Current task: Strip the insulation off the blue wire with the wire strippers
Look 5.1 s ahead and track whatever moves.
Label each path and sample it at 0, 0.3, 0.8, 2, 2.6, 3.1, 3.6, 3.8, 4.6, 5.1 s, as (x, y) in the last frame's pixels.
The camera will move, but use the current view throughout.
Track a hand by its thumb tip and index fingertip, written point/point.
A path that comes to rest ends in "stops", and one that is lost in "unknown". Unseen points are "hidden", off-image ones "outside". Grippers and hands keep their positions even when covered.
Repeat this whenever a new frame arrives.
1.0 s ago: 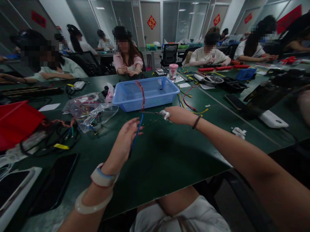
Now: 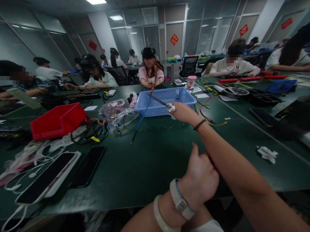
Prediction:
blue wire with exposed copper end: (148, 105) (154, 105) (167, 119) (166, 125) (162, 128) (161, 126) (157, 124) (152, 123) (167, 138) (166, 138)
wire strippers with tissue-wrapped handles: (167, 105) (173, 105) (183, 117) (184, 129) (177, 136) (175, 137) (171, 140) (174, 139) (179, 132) (178, 133)
left hand: (197, 144)/(226, 145) (177, 133)/(196, 128) (151, 134)/(154, 134) (164, 134)/(169, 138) (158, 135)/(163, 135) (158, 133)/(162, 133) (152, 132)/(156, 133) (149, 131)/(153, 133) (159, 143)/(162, 141) (158, 142)/(162, 140)
right hand: (169, 110)/(171, 111) (174, 110)/(176, 111) (185, 121)/(185, 122) (182, 134)/(186, 138) (176, 145)/(179, 154) (174, 149)/(171, 152) (170, 150)/(163, 155) (174, 148)/(168, 152) (187, 132)/(179, 121) (186, 135)/(177, 121)

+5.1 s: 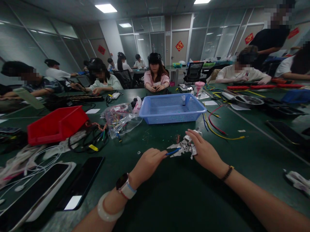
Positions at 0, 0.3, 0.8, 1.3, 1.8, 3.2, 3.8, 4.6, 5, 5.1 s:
blue wire with exposed copper end: (173, 152) (173, 153) (171, 152) (172, 152) (172, 153) (172, 163) stops
left hand: (164, 157)/(168, 154) (164, 157)/(167, 154) (163, 156)/(167, 153) (164, 156)/(167, 154) (164, 158)/(168, 154) (171, 164)/(177, 168) (175, 167)/(177, 174) (180, 170)/(180, 173) stops
right hand: (195, 149)/(186, 133) (195, 151)/(184, 135) (193, 150)/(185, 139) (192, 150)/(185, 140) (192, 146)/(188, 140) (195, 144)/(189, 139) (196, 145)/(186, 136) (193, 149)/(182, 136) stops

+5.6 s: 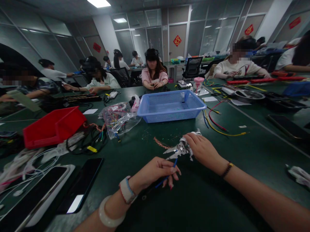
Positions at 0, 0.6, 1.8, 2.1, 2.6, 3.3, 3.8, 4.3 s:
blue wire with exposed copper end: (175, 164) (177, 163) (177, 170) (177, 169) (177, 161) (178, 158) (177, 163) (177, 164)
wire strippers with tissue-wrapped handles: (183, 148) (186, 148) (189, 150) (189, 150) (188, 148) (187, 145) (189, 147) (190, 149)
left hand: (178, 171)/(181, 175) (179, 172)/(181, 177) (179, 176)/(182, 183) (178, 175)/(182, 182) (178, 170)/(181, 176) (178, 166)/(183, 169) (177, 168)/(181, 172) (177, 169)/(181, 173)
right hand: (190, 144)/(183, 137) (192, 143)/(188, 141) (192, 142)/(187, 139) (191, 143)/(187, 140) (195, 149)/(186, 145) (196, 148)/(187, 140) (194, 147)/(185, 138) (195, 145)/(189, 140)

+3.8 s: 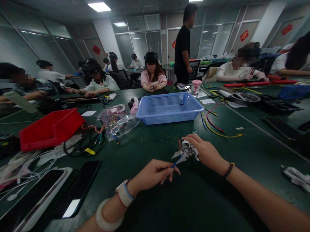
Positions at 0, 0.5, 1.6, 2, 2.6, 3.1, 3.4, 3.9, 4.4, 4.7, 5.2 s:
blue wire with exposed copper end: (175, 165) (176, 165) (176, 168) (174, 168) (174, 169) (172, 161) (171, 160) (170, 159) (170, 159) (169, 158) (164, 151)
wire strippers with tissue-wrapped handles: (187, 149) (188, 151) (188, 151) (184, 150) (184, 151) (190, 139) (201, 100) (199, 94) (199, 98) (193, 98) (187, 134)
left hand: (176, 170)/(179, 174) (176, 171)/(180, 174) (176, 170)/(182, 173) (178, 171)/(179, 175) (178, 172)/(180, 174) (175, 165)/(177, 169) (174, 164)/(177, 167) (173, 163)/(176, 165) (173, 163)/(175, 166) (172, 162)/(174, 164) (168, 156)/(169, 157)
right hand: (192, 149)/(183, 140) (193, 146)/(187, 142) (193, 146)/(187, 141) (195, 149)/(183, 138) (191, 145)/(186, 141) (201, 136)/(195, 130) (210, 99)/(209, 98) (207, 87)/(205, 86) (200, 94)/(193, 94) (199, 92)/(198, 90) (195, 138)/(188, 131)

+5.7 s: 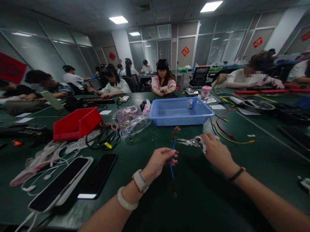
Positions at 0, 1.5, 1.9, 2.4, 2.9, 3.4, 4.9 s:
blue wire with exposed copper end: (173, 150) (180, 151) (178, 148) (180, 148) (183, 153) (183, 152) (179, 144)
wire strippers with tissue-wrapped handles: (197, 142) (196, 160) (194, 157) (198, 150) (198, 152) (198, 152) (192, 151)
left hand: (177, 151)/(177, 153) (179, 157)/(183, 161) (177, 151)/(182, 157) (177, 153)/(182, 157) (180, 158)/(185, 162) (180, 158)/(184, 162) (175, 149)/(180, 153)
right hand: (206, 146)/(200, 138) (202, 181)/(200, 183) (194, 174)/(197, 176) (198, 159)/(196, 159) (199, 158)/(198, 160) (198, 156)/(198, 160) (190, 168)/(186, 162)

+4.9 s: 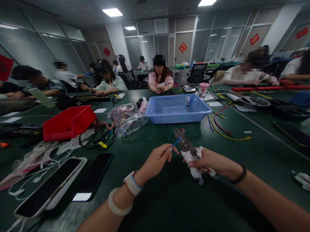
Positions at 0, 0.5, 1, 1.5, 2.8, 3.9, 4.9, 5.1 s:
blue wire with exposed copper end: (176, 142) (175, 142) (174, 142) (167, 135) (179, 151) (177, 152) stops
wire strippers with tissue-wrapped handles: (189, 149) (188, 149) (187, 151) (197, 145) (191, 147) stops
left hand: (172, 148)/(177, 151) (170, 147)/(175, 151) (168, 146)/(172, 151) (163, 141)/(168, 144) (174, 152)/(175, 162) (175, 156)/(178, 157) (176, 157)/(180, 160) (176, 156)/(180, 159)
right hand: (188, 166)/(184, 160) (188, 166)/(183, 169) (189, 163)/(181, 167) (198, 158)/(193, 160) (203, 147)/(193, 133) (201, 144)/(195, 137) (200, 145)/(197, 142) (199, 145)/(197, 141)

